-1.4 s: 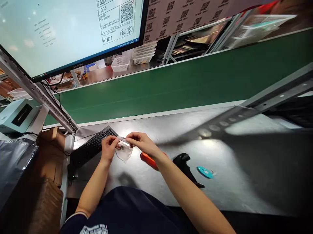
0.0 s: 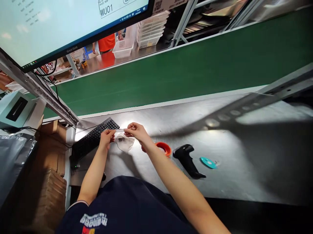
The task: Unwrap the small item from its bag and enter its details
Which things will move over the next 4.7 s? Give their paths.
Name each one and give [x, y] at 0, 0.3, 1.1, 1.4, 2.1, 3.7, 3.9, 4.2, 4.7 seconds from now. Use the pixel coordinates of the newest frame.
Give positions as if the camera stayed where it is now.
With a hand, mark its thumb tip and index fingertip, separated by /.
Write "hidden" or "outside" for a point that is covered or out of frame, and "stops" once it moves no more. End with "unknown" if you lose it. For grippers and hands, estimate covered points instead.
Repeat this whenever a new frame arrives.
left hand: [117, 130]/[113, 134] [112, 129]/[114, 133] [113, 134]/[112, 135] [113, 134]/[112, 135] [117, 136]/[114, 139] unknown

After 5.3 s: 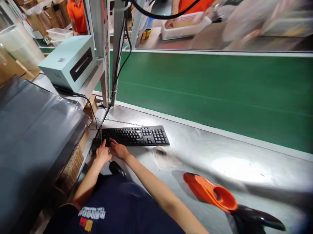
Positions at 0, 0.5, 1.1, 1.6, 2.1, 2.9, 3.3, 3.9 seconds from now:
clear plastic bag: [164, 157] [164, 157] [177, 168] [211, 196] hidden hidden [193, 173] [210, 176]
small white labeled item: hidden hidden [138, 139] [149, 136] [164, 150] [163, 146] [156, 139] [160, 139]
right hand: [114, 150]/[112, 148] [132, 143]/[129, 140] [138, 140]/[137, 137] [155, 140]/[155, 138] [177, 154]/[177, 147] [181, 143]/[169, 142] [166, 149]/[165, 143] [158, 146]/[158, 141]

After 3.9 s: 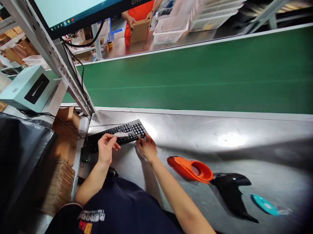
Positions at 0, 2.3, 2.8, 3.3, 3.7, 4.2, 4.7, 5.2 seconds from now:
small white labeled item: [121, 135] [116, 126] [123, 128] [125, 131] [123, 132] [116, 132] [117, 134] [113, 136]
left hand: [117, 136]/[114, 139] [112, 127]/[109, 129] [119, 130]/[114, 133] [119, 133]/[115, 136] [117, 133]/[113, 136] [109, 135]/[107, 138] [110, 136]/[108, 139] [107, 138]/[106, 141]
right hand: [138, 141]/[138, 136] [146, 131]/[147, 126] [134, 135]/[134, 131] [133, 135]/[134, 132] [134, 135]/[135, 131] [135, 134]/[136, 129] [137, 142]/[138, 138] [151, 160]/[153, 154]

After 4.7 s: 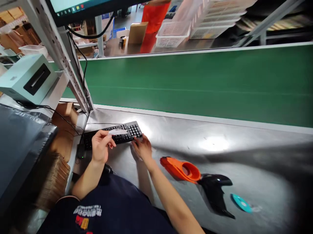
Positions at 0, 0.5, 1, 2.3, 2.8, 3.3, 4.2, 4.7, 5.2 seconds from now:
right hand: [133, 141]/[134, 137] [144, 159]/[147, 152] [141, 159]/[142, 160] [134, 135]/[136, 130] [135, 138]/[140, 132] [136, 140]/[139, 133] [131, 132]/[133, 129] [133, 132]/[136, 128] [134, 137]/[134, 133]

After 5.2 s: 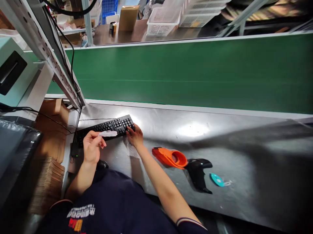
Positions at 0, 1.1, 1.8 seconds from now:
left hand: [101, 135]/[98, 138] [97, 136]/[94, 139] [95, 136]/[92, 139]

